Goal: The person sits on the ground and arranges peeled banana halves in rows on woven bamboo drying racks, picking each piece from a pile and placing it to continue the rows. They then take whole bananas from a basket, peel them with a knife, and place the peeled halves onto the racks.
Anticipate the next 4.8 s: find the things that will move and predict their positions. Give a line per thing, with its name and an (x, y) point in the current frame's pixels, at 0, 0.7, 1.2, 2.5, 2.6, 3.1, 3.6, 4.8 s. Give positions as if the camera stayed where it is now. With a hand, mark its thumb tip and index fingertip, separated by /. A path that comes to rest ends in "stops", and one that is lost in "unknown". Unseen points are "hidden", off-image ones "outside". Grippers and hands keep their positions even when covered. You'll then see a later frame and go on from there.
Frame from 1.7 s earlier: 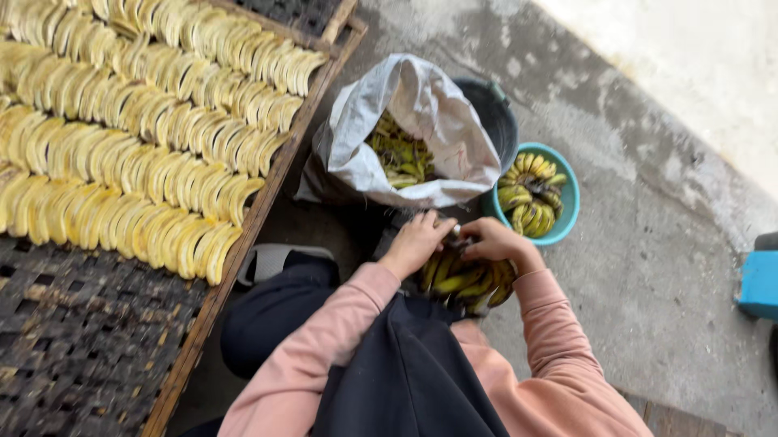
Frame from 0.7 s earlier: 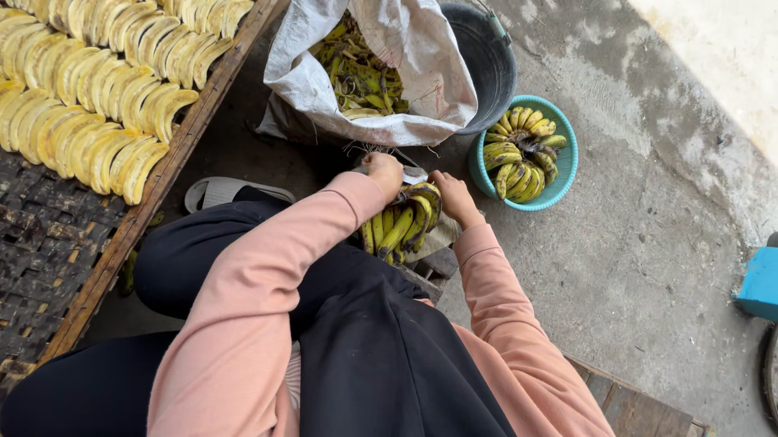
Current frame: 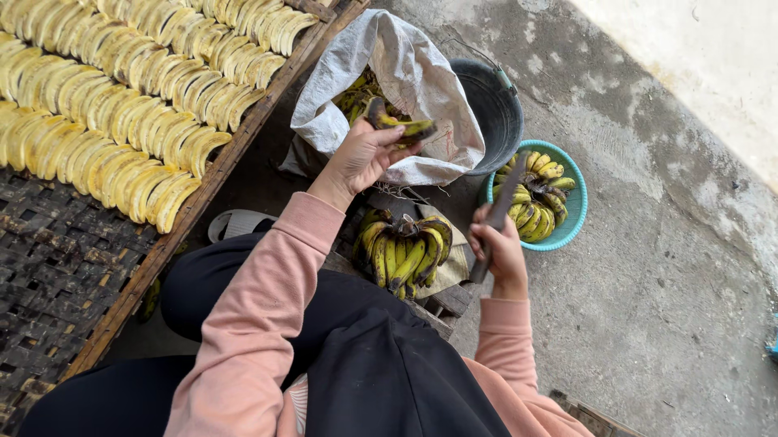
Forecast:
kitchen knife: (498, 216) (391, 152) (365, 136) (363, 96) (370, 89) (384, 97) (383, 104) (398, 135)
small banana: (399, 126) (386, 132) (368, 136) (338, 120) (338, 120) (347, 122) (341, 122) (315, 114)
left hand: (396, 124)/(395, 114) (364, 116)/(385, 125) (359, 124)/(370, 121) (334, 120)/(332, 101) (337, 123)/(336, 105) (346, 125)/(348, 107) (348, 123)/(339, 104) (289, 109)/(300, 103)
right hand: (475, 225)/(482, 215) (390, 164)/(398, 114) (370, 150)/(378, 119) (339, 118)/(349, 104) (338, 113)/(344, 106) (357, 113)/(357, 105) (353, 117)/(356, 115) (381, 126)/(381, 124)

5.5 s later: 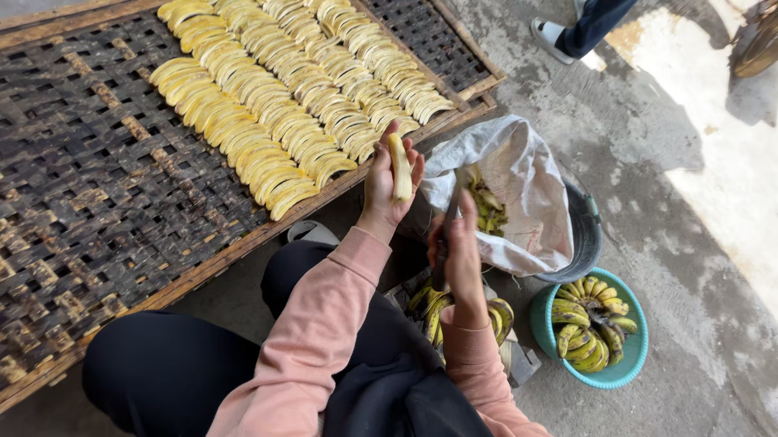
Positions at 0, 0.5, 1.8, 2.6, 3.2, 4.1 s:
kitchen knife: (450, 221) (402, 225) (396, 195) (428, 204) (454, 210) (530, 268)
small banana: (400, 166) (384, 175) (393, 186) (394, 192) (437, 234) (272, 139)
left hand: (376, 140)/(396, 123) (355, 134)/(377, 138) (372, 149)/(392, 157) (378, 153)/(396, 162) (450, 215)/(447, 220) (271, 126)/(279, 122)
right hand: (462, 218)/(464, 193) (408, 239)/(409, 202) (403, 213)/(405, 181) (402, 202)/(401, 168) (448, 236)/(468, 202) (516, 272)/(548, 252)

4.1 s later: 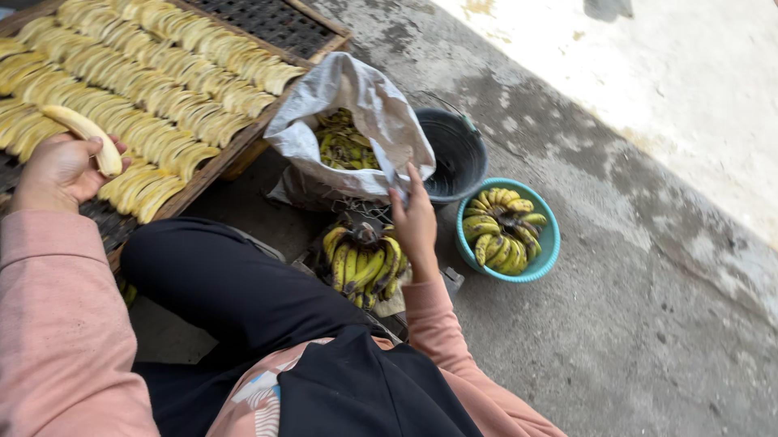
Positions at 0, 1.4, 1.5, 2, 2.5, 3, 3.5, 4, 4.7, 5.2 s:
kitchen knife: (401, 182) (416, 204) (415, 205) (440, 217) (451, 227) (439, 239) (449, 242) (443, 221) (339, 148) (318, 146)
small banana: (90, 132) (118, 240) (119, 240) (106, 253) (47, 309) (4, 315) stops
left hand: (103, 129)/(113, 124) (141, 244)/(128, 236) (140, 244)/(128, 237) (104, 256)/(101, 251) (40, 310)/(11, 306) (269, 189)/(262, 171) (356, 250)/(359, 235) (376, 238)/(375, 241) (324, 126)/(337, 133) (321, 124)/(340, 131)
right hand: (391, 190)/(411, 162) (414, 219)/(428, 203) (413, 220)/(426, 204) (437, 229)/(451, 214) (448, 239)/(462, 226) (429, 257)/(437, 244) (438, 255)/(446, 244) (432, 229)/(439, 215) (347, 166)/(352, 121) (327, 159)/(334, 122)

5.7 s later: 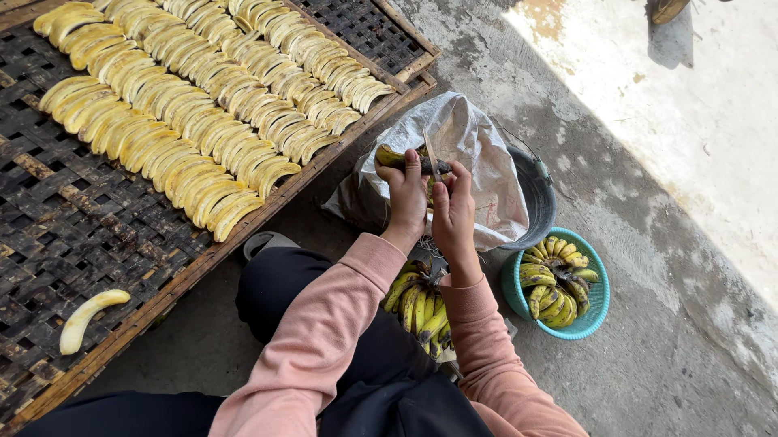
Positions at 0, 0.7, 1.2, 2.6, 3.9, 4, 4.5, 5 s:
kitchen knife: (434, 168) (475, 142) (460, 160) (423, 170) (455, 150) (469, 141) (483, 165) (447, 154)
small banana: (411, 161) (417, 188) (412, 149) (401, 141) (428, 157) (428, 158) (383, 153) (416, 150)
left hand: (409, 154)/(387, 150) (415, 166)/(430, 170) (421, 154)/(417, 137) (407, 146)/(393, 134) (436, 166)/(431, 147) (436, 162)/(432, 145) (362, 142)/(369, 137) (418, 156)/(413, 144)
right hand: (439, 184)/(448, 164) (476, 137)/(473, 141) (469, 147)/(463, 135) (432, 162)/(414, 143) (442, 154)/(443, 145) (444, 149)/(443, 148) (464, 157)/(464, 156) (430, 159)/(431, 148)

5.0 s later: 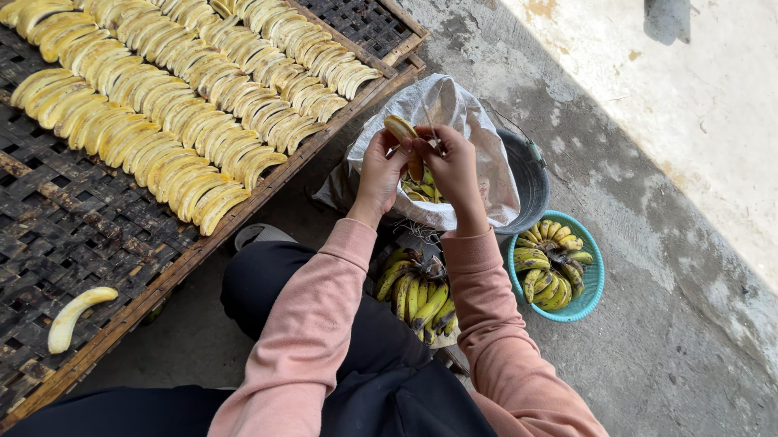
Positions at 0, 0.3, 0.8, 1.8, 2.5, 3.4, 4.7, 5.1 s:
kitchen knife: (435, 138) (439, 138) (457, 139) (380, 190) (356, 168) (328, 140) (478, 265) (501, 299)
small banana: (404, 135) (406, 147) (418, 148) (360, 151) (344, 152) (322, 163) hidden hidden
left hand: (406, 141)/(401, 129) (402, 138)/(411, 133) (398, 129)/(407, 128) (341, 127)/(354, 125) (328, 120)/(346, 121) (311, 129)/(330, 120) (362, 155)/(361, 142) (464, 298)/(488, 275)
right hand: (418, 143)/(419, 132) (424, 131)/(422, 135) (441, 135)/(435, 135) (390, 200)/(387, 162) (374, 188)/(365, 154) (349, 164)/(337, 133) (464, 276)/(479, 262) (481, 291)/(489, 281)

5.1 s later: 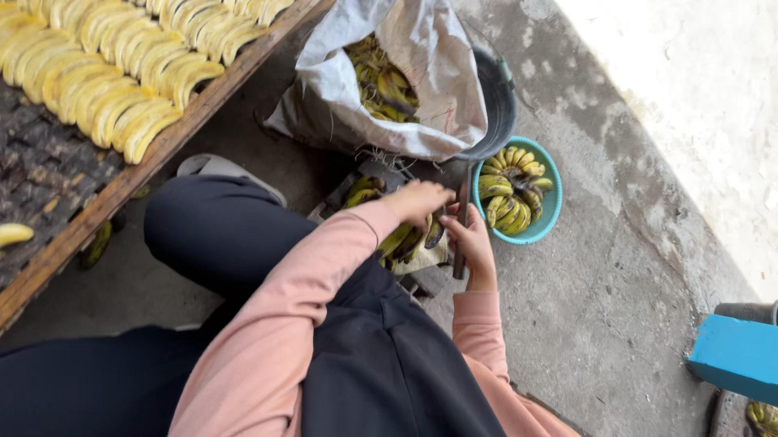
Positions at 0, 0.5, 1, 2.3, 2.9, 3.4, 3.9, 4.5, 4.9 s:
kitchen knife: (462, 225) (488, 198) (413, 59) (427, 81) outside (409, 24) (393, 66) (327, 87) (324, 77)
small banana: (433, 228) (417, 120) (395, 60) outside (366, 25) (366, 68) (324, 41) (301, 27) (301, 27)
left hand: (426, 225)/(450, 201) (435, 128)/(435, 134) (392, 68)/(389, 50) outside (350, 19)/(364, 10) (383, 55)/(386, 32) outside outside outside
right hand: (443, 217)/(451, 208) (500, 184)/(496, 168) (418, 86)/(433, 44) (443, 56)/(425, 68) (374, 4)/(374, 3) (387, 28)/(383, 40) (398, 65)/(392, 29) (344, 108)/(332, 65) (338, 103)/(329, 57)

